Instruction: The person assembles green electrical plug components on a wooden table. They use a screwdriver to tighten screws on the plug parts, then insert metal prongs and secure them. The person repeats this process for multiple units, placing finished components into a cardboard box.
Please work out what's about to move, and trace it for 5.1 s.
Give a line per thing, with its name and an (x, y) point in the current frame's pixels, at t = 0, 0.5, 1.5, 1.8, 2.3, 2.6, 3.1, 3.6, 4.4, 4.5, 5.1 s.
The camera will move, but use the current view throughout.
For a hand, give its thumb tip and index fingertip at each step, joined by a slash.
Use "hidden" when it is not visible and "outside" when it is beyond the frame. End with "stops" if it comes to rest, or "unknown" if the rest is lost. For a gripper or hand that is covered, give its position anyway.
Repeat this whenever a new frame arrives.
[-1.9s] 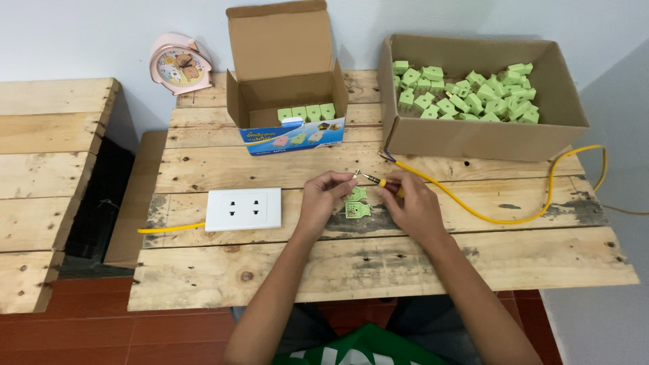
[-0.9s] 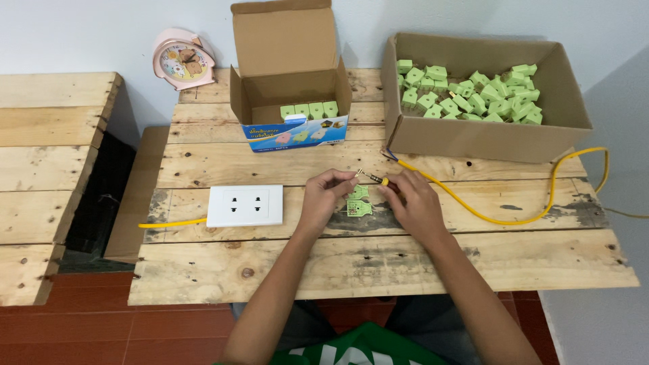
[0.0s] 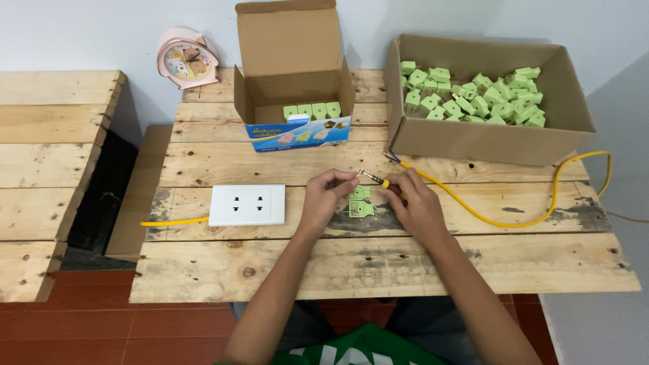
brass plug prong: (360, 173) (359, 174) (341, 178) (342, 195) (342, 195) hidden hidden hidden hidden hidden hidden
brass plug prong: (347, 213) (347, 213) (347, 213) (347, 213) (345, 212) (344, 200) (355, 167) (360, 171) stops
left hand: (358, 182)/(356, 173) (358, 183)/(356, 174) (341, 186)/(339, 179) (335, 200)/(333, 192) (344, 212)/(340, 213) (344, 201)/(341, 202) (354, 171)/(353, 159) (360, 178)/(359, 169) stops

